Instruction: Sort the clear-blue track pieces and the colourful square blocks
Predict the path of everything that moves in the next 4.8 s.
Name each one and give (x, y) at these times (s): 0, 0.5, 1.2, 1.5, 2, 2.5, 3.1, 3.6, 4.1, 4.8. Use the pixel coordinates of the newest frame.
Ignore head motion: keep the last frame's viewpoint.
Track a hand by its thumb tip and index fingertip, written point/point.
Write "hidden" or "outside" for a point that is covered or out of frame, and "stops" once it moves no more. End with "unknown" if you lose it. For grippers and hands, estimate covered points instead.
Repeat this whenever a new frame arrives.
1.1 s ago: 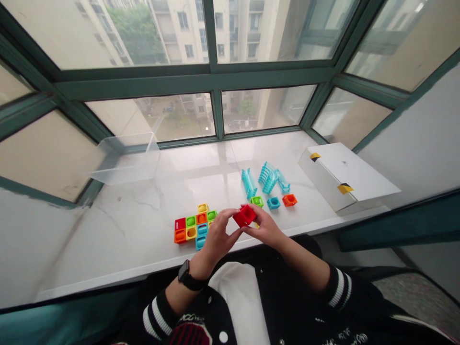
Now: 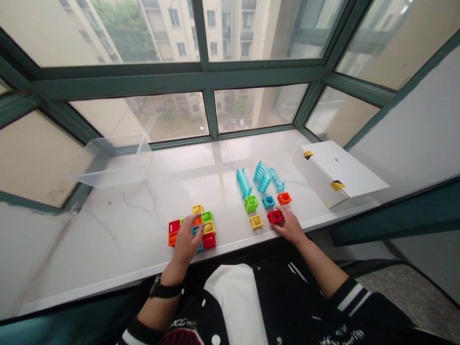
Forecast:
red square block: (209, 241) (209, 241) (209, 241) (209, 241) (209, 241) (211, 243) (217, 240) (219, 218) stops
left hand: (203, 224)/(202, 216) (196, 223)/(194, 216) (187, 226)/(185, 217) (180, 226)/(179, 218) (179, 229)/(180, 221) (208, 225)/(210, 221) (207, 225)/(210, 222) (207, 223)/(209, 211) (219, 231)/(215, 213) (222, 230)/(218, 215)
right hand: (272, 223)/(274, 208) (273, 222)/(277, 206) (267, 207)/(265, 202) (268, 207)/(265, 201) (248, 212)/(242, 204) (217, 247)/(210, 243) (223, 243)/(221, 242) (227, 221)/(228, 220) (229, 225)/(226, 224) (235, 224)/(225, 209)

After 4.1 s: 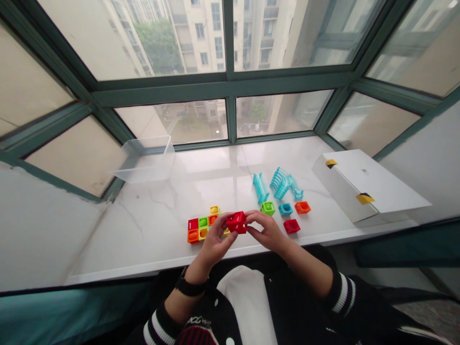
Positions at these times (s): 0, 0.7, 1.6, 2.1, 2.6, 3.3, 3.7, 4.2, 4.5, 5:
red square block: (236, 222) (237, 222) (237, 222) (238, 222) (238, 219) (243, 222) (260, 220) (295, 211) (303, 216) (295, 222)
left hand: (236, 232)/(234, 215) (239, 232)/(236, 216) (237, 230)/(240, 223) (240, 232)/(235, 214) (240, 229)/(233, 213) (247, 231)/(239, 219) (231, 221)/(231, 213) (227, 225)/(225, 216) stops
right hand: (247, 228)/(244, 226) (251, 227)/(244, 211) (246, 228)/(241, 215) (248, 226)/(241, 213) (246, 227)/(241, 210) (241, 232)/(240, 211) (254, 233)/(257, 209) (287, 220)/(294, 200) (295, 223)/(302, 208) (290, 228)/(295, 216)

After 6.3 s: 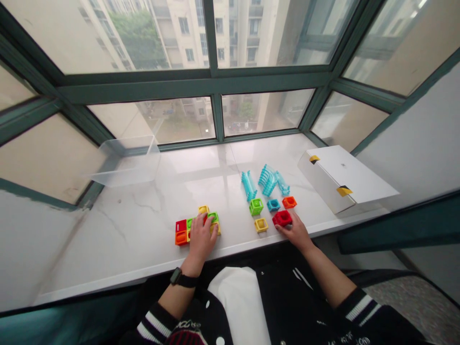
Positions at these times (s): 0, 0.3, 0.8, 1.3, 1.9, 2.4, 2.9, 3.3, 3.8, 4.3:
green square block: (214, 218) (214, 218) (214, 218) (213, 219) (222, 217) (229, 211) (225, 220) (226, 218) (232, 221) (240, 216)
left hand: (216, 224)/(214, 218) (212, 223)/(211, 215) (192, 225)/(193, 217) (215, 225)/(207, 211) (217, 226)/(212, 212) (218, 226)/(210, 208) (226, 229)/(221, 213) (228, 227)/(223, 212) (229, 223)/(231, 219) (243, 227)/(239, 215)
right hand: (277, 224)/(283, 211) (282, 222)/(290, 204) (264, 213)/(257, 210) (222, 225)/(216, 218) (229, 223)/(224, 221) (234, 220)/(231, 216) (229, 225)/(232, 223) (232, 222)/(234, 220) (234, 230)/(231, 212) (244, 224)/(240, 205)

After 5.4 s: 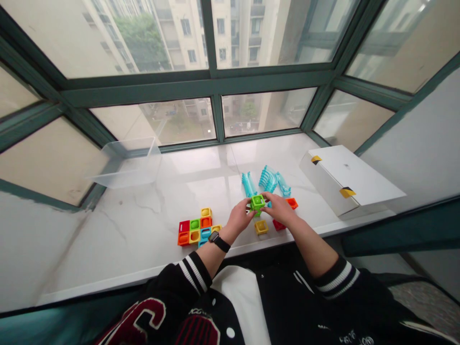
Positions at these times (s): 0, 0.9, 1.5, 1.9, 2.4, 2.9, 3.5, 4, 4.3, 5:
yellow square block: (216, 229) (216, 229) (216, 229) (216, 229) (216, 229) (216, 229) (216, 229) (218, 232) (222, 228) (234, 229)
left hand: (255, 212)/(254, 201) (254, 212)/(254, 202) (233, 207)/(232, 199) (188, 221)/(188, 215) (189, 226)/(190, 220) (192, 227)/(193, 220) (210, 224)/(207, 213) (209, 224)/(208, 214) (209, 224)/(208, 214) (231, 238)/(232, 219)
right hand: (262, 209)/(259, 197) (262, 209)/(259, 197) (262, 209)/(259, 197) (264, 209)/(260, 197) (263, 209)/(259, 196) (264, 207)/(262, 189) (227, 236)/(221, 223) (223, 238)/(220, 229) (228, 234)/(224, 222) (237, 234)/(233, 221)

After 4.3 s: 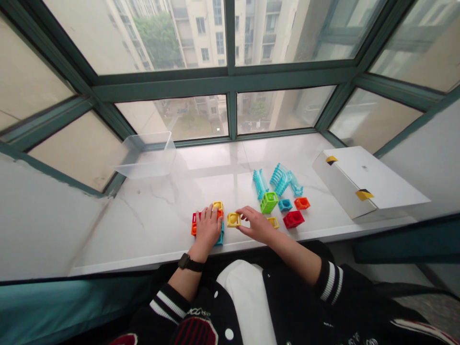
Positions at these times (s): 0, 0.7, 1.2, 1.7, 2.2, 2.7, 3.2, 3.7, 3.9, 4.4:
yellow square block: (234, 220) (246, 222) (249, 222) (272, 216) (279, 217) (274, 220) stops
left hand: (220, 217)/(219, 207) (243, 230)/(245, 212) (249, 230)/(246, 221) (269, 231)/(263, 212) (271, 230)/(267, 218) stops
right hand: (239, 227)/(235, 216) (249, 227)/(245, 215) (252, 229)/(246, 213) (277, 223)/(271, 209) (283, 223)/(279, 210) (279, 223)/(274, 213) stops

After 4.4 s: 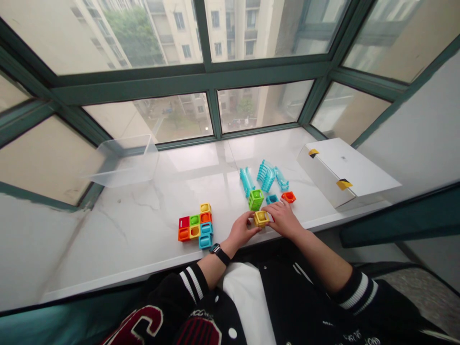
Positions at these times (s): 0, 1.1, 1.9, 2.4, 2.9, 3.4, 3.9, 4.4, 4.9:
yellow square block: (205, 208) (205, 208) (205, 208) (205, 208) (205, 208) (205, 208) (205, 208) (219, 210) (219, 210)
left hand: (261, 228)/(257, 216) (245, 224)/(244, 213) (175, 221)/(175, 217) (181, 221)/(181, 217) (181, 222)/(182, 218) (192, 223)/(191, 215) (212, 220)/(205, 210) (218, 222)/(214, 211) (217, 218)/(210, 205)
right hand: (266, 220)/(262, 211) (266, 221)/(261, 211) (267, 220)/(262, 210) (268, 220)/(262, 210) (268, 219)/(263, 206) (250, 220)/(243, 217) (220, 220)/(214, 212) (224, 215)/(223, 212) (226, 212)/(227, 213)

